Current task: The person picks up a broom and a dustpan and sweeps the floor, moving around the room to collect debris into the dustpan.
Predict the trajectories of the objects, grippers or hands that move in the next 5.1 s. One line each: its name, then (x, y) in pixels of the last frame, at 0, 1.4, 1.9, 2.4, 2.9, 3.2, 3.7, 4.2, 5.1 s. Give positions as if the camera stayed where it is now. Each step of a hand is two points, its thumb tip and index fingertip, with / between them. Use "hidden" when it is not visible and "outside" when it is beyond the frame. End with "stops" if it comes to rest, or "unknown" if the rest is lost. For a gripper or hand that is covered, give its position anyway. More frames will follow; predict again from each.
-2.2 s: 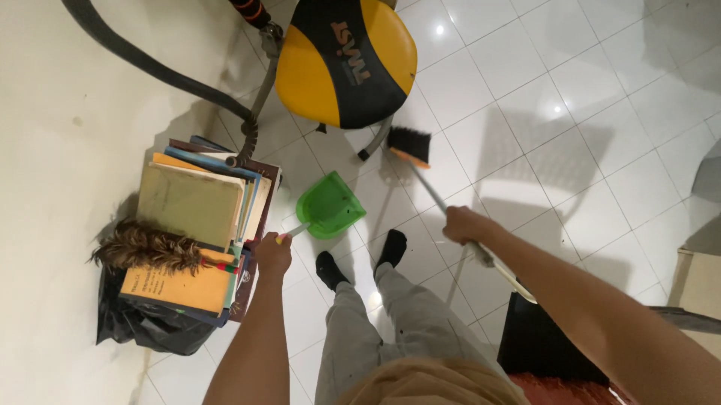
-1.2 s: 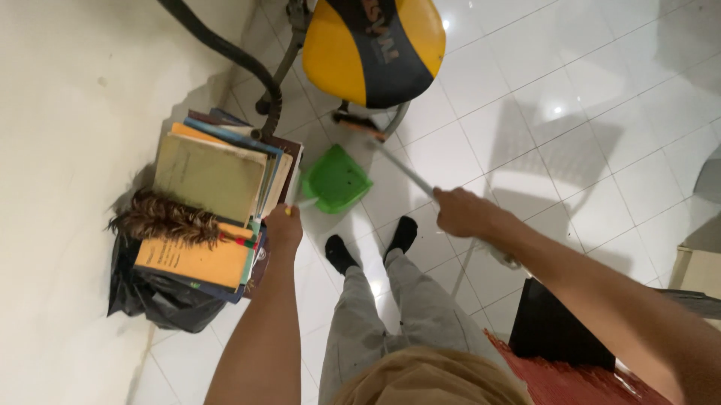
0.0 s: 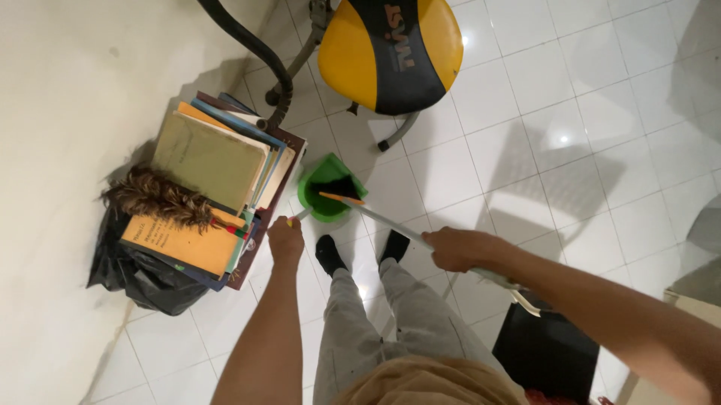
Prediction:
broom with grey handle and black bristles: (389, 223) (366, 195) (387, 198) (367, 146) (370, 196) (367, 219) (472, 222) (566, 218) (575, 141)
green long-handled dustpan: (328, 192) (311, 206) (309, 208) (308, 202) (313, 190) (314, 198) (356, 194) (434, 158) (489, 128)
left hand: (295, 217)/(291, 226) (286, 240)/(284, 250) (284, 243)/(283, 254) (283, 233)/(282, 243) (286, 216)/(283, 224) (281, 220)/(277, 225) (306, 204)/(302, 206) (396, 164)/(387, 169) (467, 139)/(453, 143)
right hand: (444, 254)/(428, 234) (411, 225)/(406, 209) (431, 221)/(419, 206) (398, 191)/(397, 171) (410, 240)/(407, 224) (414, 260)/(408, 242) (511, 272)/(501, 254) (574, 270)/(579, 263) (570, 187)/(566, 186)

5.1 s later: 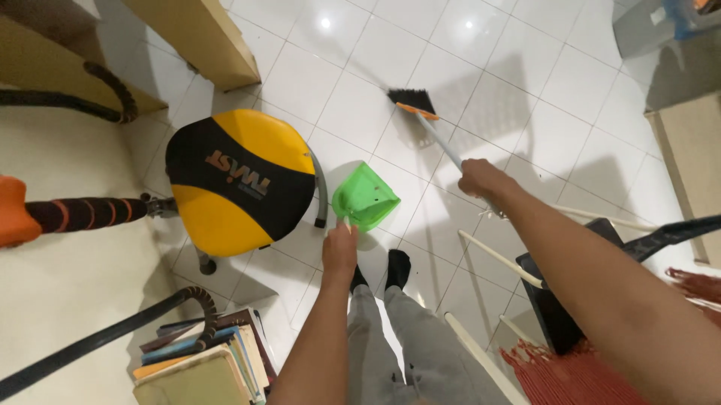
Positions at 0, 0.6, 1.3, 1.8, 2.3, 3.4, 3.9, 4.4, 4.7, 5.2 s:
broom with grey handle and black bristles: (440, 141) (420, 228) (495, 110) (489, 104) (426, 122) (396, 49) (329, 62) outside outside (324, 7)
green long-handled dustpan: (364, 198) (362, 202) (360, 144) (372, 113) (361, 108) (293, 51) (292, 54) (282, 39) (280, 34) (276, 31)
left hand: (354, 226)/(348, 235) (354, 221)/(348, 229) (338, 161)/(335, 165) (343, 123)/(339, 127) (330, 112)/(326, 114) (255, 63)/(253, 65) (251, 57)/(249, 60) (240, 53)/(238, 56) (240, 53)/(239, 58) (242, 43)/(241, 48)
right hand: (470, 184)/(468, 180) (477, 261)/(464, 247) (525, 152)/(523, 144) (510, 145)/(511, 147) (471, 152)/(464, 146) (409, 79)/(414, 88) (370, 91)/(375, 99) (410, 6)/(413, 13) (402, 10)/(411, 15) (373, 11)/(373, 20)

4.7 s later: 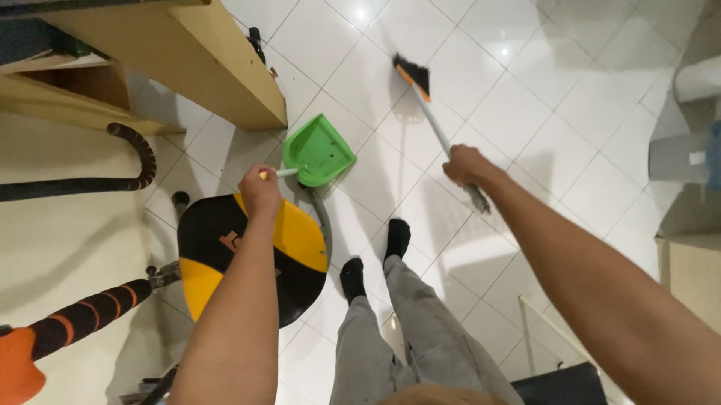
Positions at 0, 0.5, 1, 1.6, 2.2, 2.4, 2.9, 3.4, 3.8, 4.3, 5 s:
broom with grey handle and black bristles: (436, 125) (371, 165) (414, 91) (340, 18) (355, 88) (371, 111) (420, 29) outside outside outside outside
green long-handled dustpan: (318, 152) (315, 145) (296, 135) (298, 130) (298, 124) (304, 133) (314, 109) (326, 39) outside outside outside
left hand: (273, 168)/(271, 170) (277, 155)/(274, 157) (236, 165)/(235, 166) (274, 157)/(270, 161) (283, 153)/(278, 157) (279, 156)/(272, 160) (287, 142)/(281, 143) (282, 62)/(277, 63) (272, 15)/(270, 17) (264, 2)/(254, 0) outside
right hand: (449, 166)/(456, 166) (421, 194)/(418, 187) (478, 121)/(470, 106) (390, 45)/(390, 52) (402, 97)/(398, 96) (426, 103)/(415, 101) (485, 28)/(470, 24) outside outside (431, 23)/(434, 35) outside/(542, 1)

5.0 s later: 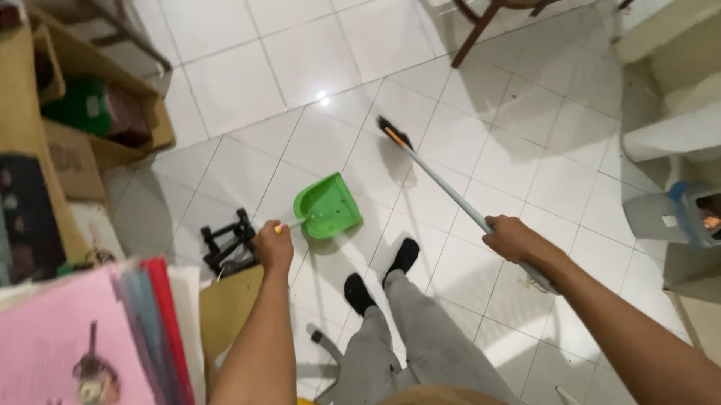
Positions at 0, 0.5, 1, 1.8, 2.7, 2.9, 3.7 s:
broom with grey handle and black bristles: (445, 186) (510, 158) (513, 171) (418, 195) (495, 205) (463, 218) (481, 145)
green long-handled dustpan: (327, 208) (374, 173) (388, 155) (378, 151) (382, 133) (383, 139) (375, 98)
left hand: (285, 227)/(277, 224) (336, 178)/(329, 175) (352, 149)/(346, 147) (340, 144)/(336, 141) (347, 123)/(347, 120) (346, 127)/(345, 125) (337, 94)/(331, 93)
right hand: (485, 238)/(486, 226) (527, 194)/(529, 200) (524, 212)/(525, 215) (451, 250)/(447, 244) (492, 240)/(495, 248) (462, 252)/(464, 262) (499, 187)/(505, 185)

